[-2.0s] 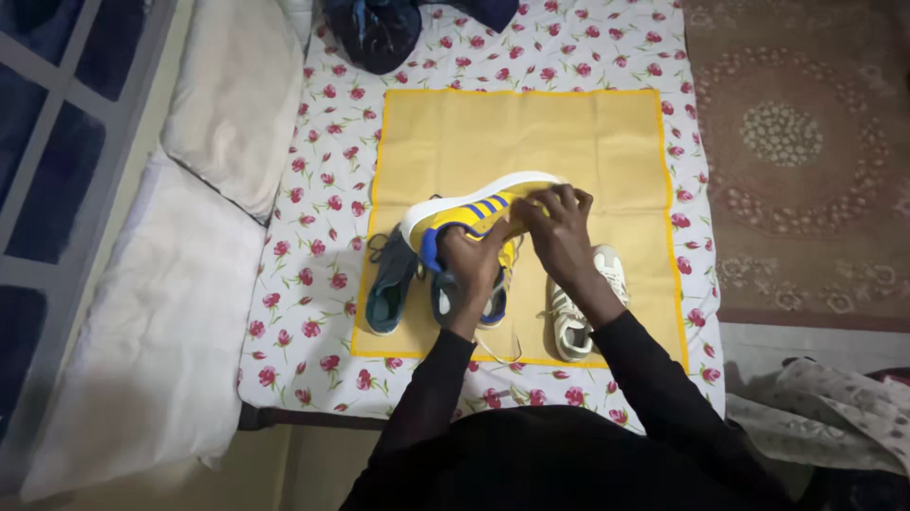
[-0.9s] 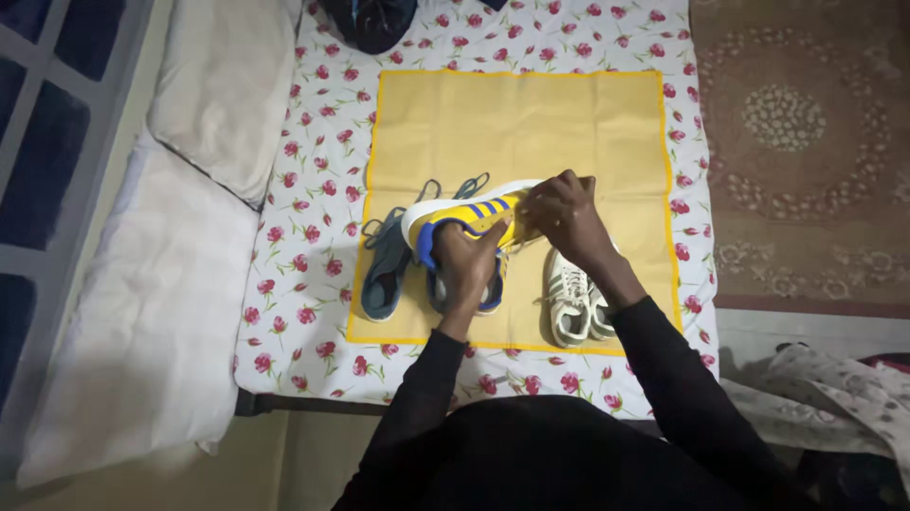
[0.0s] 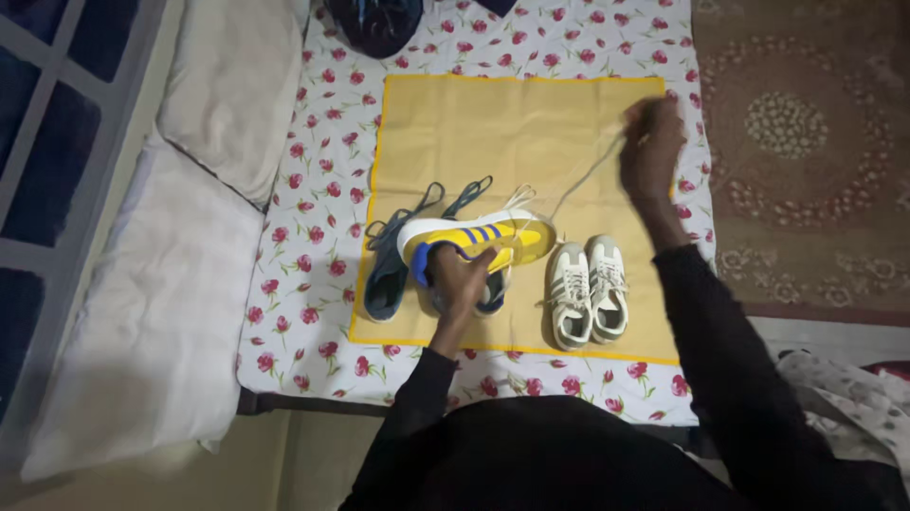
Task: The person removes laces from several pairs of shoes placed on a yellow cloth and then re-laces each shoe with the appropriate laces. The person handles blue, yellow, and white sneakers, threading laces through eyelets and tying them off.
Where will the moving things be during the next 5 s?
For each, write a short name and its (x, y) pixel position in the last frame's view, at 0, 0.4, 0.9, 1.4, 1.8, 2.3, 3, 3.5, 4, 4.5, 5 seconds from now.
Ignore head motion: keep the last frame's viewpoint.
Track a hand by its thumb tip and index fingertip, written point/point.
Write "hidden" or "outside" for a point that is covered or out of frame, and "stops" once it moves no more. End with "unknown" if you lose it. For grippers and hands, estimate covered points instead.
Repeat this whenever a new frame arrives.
yellow sneaker with blue stripes: (478, 240) (481, 236) (493, 242) (537, 286) (537, 287) (539, 263) stops
white shoelace: (580, 182) (524, 237) (582, 177) (628, 104) (630, 147) (608, 136) (602, 150) (549, 143) (570, 129) (575, 177) (583, 186)
left hand: (498, 249)/(479, 245) (505, 236)/(486, 233) (503, 246)/(485, 239) (525, 317)/(515, 290) (559, 311)/(549, 294) (562, 261)/(534, 255) (603, 158)/(591, 152) (508, 152)/(491, 141) (556, 190)/(555, 194) (537, 225)/(537, 226) (537, 247)/(536, 230)
right hand: (639, 127)/(633, 121) (539, 228)/(530, 220) (653, 111)/(651, 121) (668, 70)/(665, 84) (669, 137)/(667, 139) (637, 146)/(635, 147) (568, 219)/(589, 165) (580, 179)/(584, 183) (597, 115)/(593, 120) (601, 186)/(602, 186) (632, 285)/(637, 289)

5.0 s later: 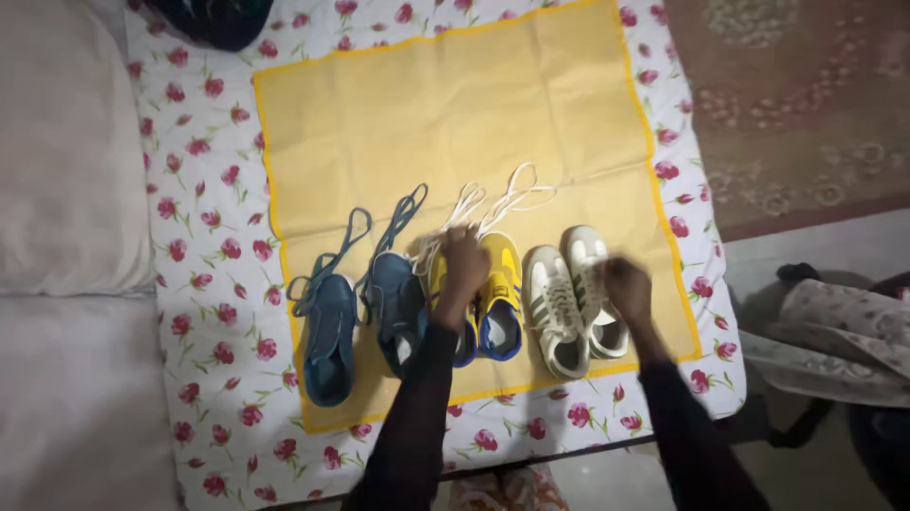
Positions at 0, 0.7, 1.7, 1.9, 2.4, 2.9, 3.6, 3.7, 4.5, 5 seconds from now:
white sneaker with green stripes: (555, 311) (543, 284) (658, 234) (670, 250) (592, 191) (599, 204) (666, 249) (685, 254) (688, 253) (660, 259)
off-white shoelace: (559, 304) (559, 304) (694, 292) (699, 302) (667, 287) (601, 213) (698, 279) (703, 284) (720, 312) (695, 289)
left hand: (481, 252)/(475, 230) (556, 335)/(556, 327) (587, 287)/(605, 266) (595, 290)/(613, 282) (511, 233)/(529, 231) (531, 213)/(546, 240) (653, 289)/(629, 277) (675, 307)/(646, 278) (680, 318)/(649, 289) (644, 313)/(608, 287)
right hand: (593, 269)/(600, 271) (579, 309)/(583, 309) (691, 333)/(704, 315) (706, 343)/(714, 329) (750, 352)/(750, 350) (731, 294)/(751, 264) (708, 292)/(720, 289) (712, 300)/(728, 296) (772, 320)/(752, 330) (757, 287)/(745, 294)

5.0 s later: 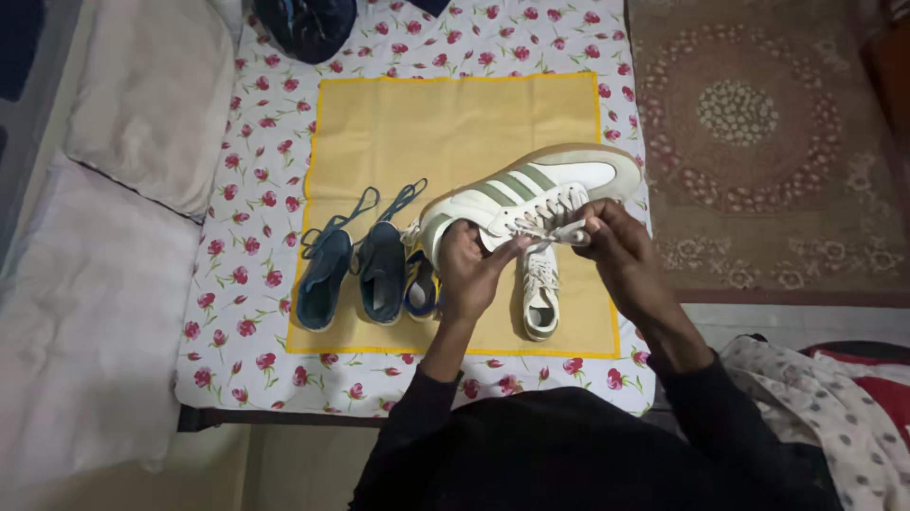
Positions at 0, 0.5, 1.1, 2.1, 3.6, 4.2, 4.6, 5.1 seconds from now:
white sneaker with green stripes: (532, 200) (509, 167) (514, 136) (523, 107) (543, 158) (540, 176) stops
off-white shoelace: (552, 223) (533, 200) (528, 154) (519, 132) (565, 174) (551, 198) (539, 195) (539, 204)
left hand: (522, 240)/(504, 222) (518, 203)/(495, 186) (512, 169)/(489, 152) (503, 148)/(487, 122) (482, 173)/(500, 171) (483, 176)/(492, 193) (487, 176)/(477, 212) (502, 182)/(499, 205)
right hand: (589, 226)/(586, 234) (564, 237)/(573, 237) (577, 222)/(577, 230) (561, 293)/(562, 272) (548, 190)/(555, 193) (564, 224)/(576, 215) (525, 224)/(535, 219) (533, 221)/(553, 221)

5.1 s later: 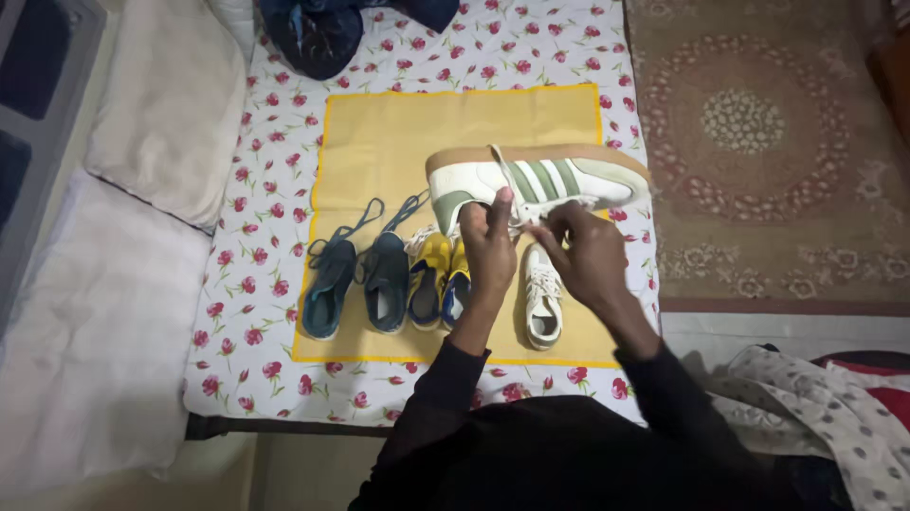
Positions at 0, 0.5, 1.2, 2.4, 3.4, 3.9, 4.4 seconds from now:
white sneaker with green stripes: (536, 185) (517, 178) (530, 184) (518, 174) (521, 174) (519, 209) (513, 218)
off-white shoelace: (537, 216) (521, 222) (533, 209) (529, 203) (536, 205) (523, 228) (524, 228)
left hand: (501, 194)/(498, 216) (480, 174)/(474, 209) (515, 192)/(502, 216) (489, 187)/(483, 207) (522, 203)/(516, 206) (476, 202)/(476, 203) (511, 232)/(499, 224)
right hand: (532, 232)/(552, 232) (547, 316)/(562, 316) (526, 226)/(533, 228) (526, 212)/(534, 210) (545, 208)/(549, 219) (531, 217)/(531, 232) (527, 234)/(545, 220)

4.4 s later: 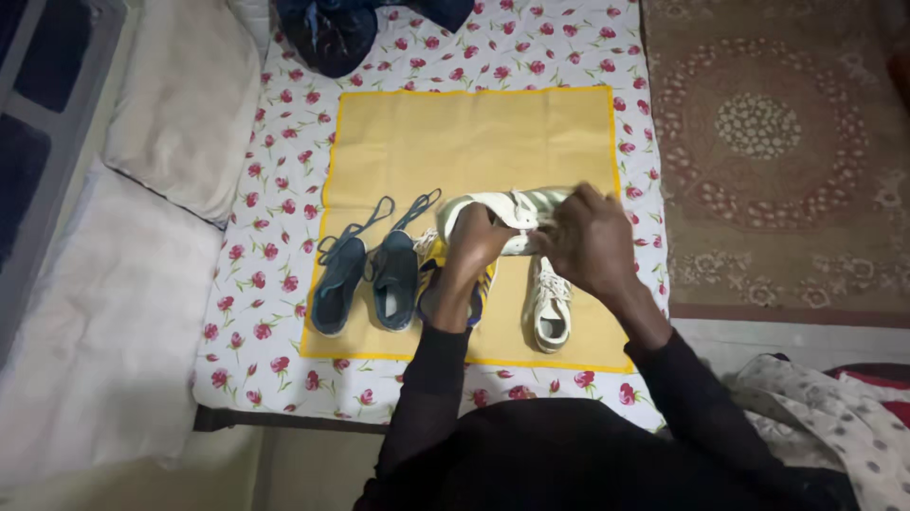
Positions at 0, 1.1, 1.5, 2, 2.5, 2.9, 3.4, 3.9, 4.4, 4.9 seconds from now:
white sneaker with green stripes: (523, 217) (533, 252) (532, 245) (546, 246) (567, 222) (561, 185) (538, 187) (499, 188) (502, 188) (546, 198)
off-white shoelace: (535, 227) (527, 252) (532, 252) (550, 242) (531, 243) (556, 200) (560, 202) (521, 210) (528, 214) (558, 215)
left hand: (521, 231)/(509, 223) (527, 221)/(528, 237) (491, 224)/(501, 220) (493, 236)/(514, 209) (519, 216)/(525, 217) (503, 208)/(520, 203) (511, 206)/(512, 228) (499, 197)/(475, 233) (522, 200)/(515, 214) (536, 214)/(516, 220)
right hand: (537, 233)/(556, 219) (534, 234)/(539, 220) (547, 222)/(543, 207) (557, 222)/(562, 222) (552, 222)/(547, 206) (561, 221)/(569, 213) (547, 223)/(557, 215) (559, 259)/(551, 256) (528, 223)/(537, 219) (572, 215)/(571, 219)

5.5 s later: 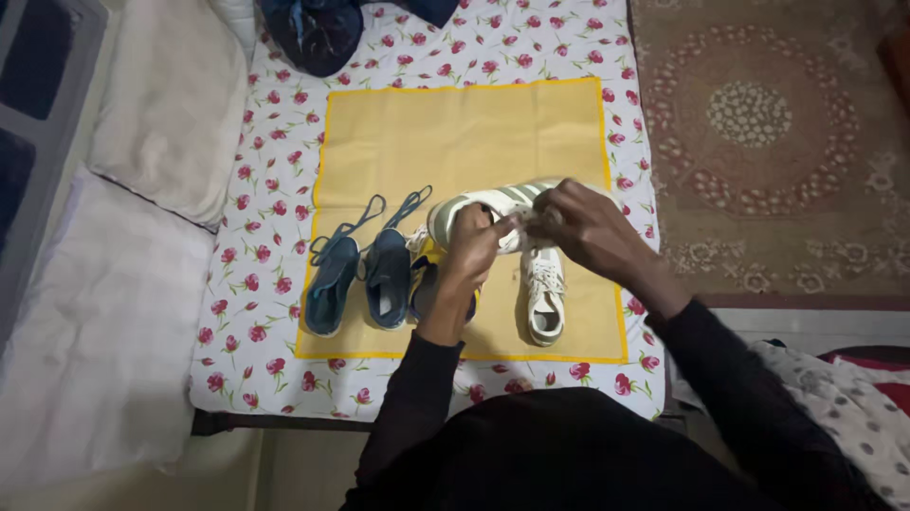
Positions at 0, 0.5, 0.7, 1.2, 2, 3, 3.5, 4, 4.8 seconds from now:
white sneaker with green stripes: (520, 213) (534, 222) (525, 219) (531, 204) (533, 182) (526, 166) (506, 168) (507, 166) (497, 142)
off-white shoelace: (535, 223) (535, 250) (524, 248) (532, 228) (532, 206) (529, 195) (515, 202) (520, 195) (519, 164)
left hand: (517, 217)/(512, 212) (513, 219)/(512, 214) (510, 215)/(507, 213) (496, 203)/(488, 193) (481, 186)/(475, 183) (504, 184)/(471, 173) (496, 184)/(466, 185) (496, 179)/(468, 181) (471, 162)/(441, 151)
right hand: (548, 233)/(526, 222) (542, 263)/(576, 247) (543, 276)/(552, 251) (549, 273)/(560, 272) (555, 349)/(564, 337) (541, 225)/(541, 214) (515, 202)/(527, 201) (513, 215)/(544, 200) (536, 186)/(544, 182)

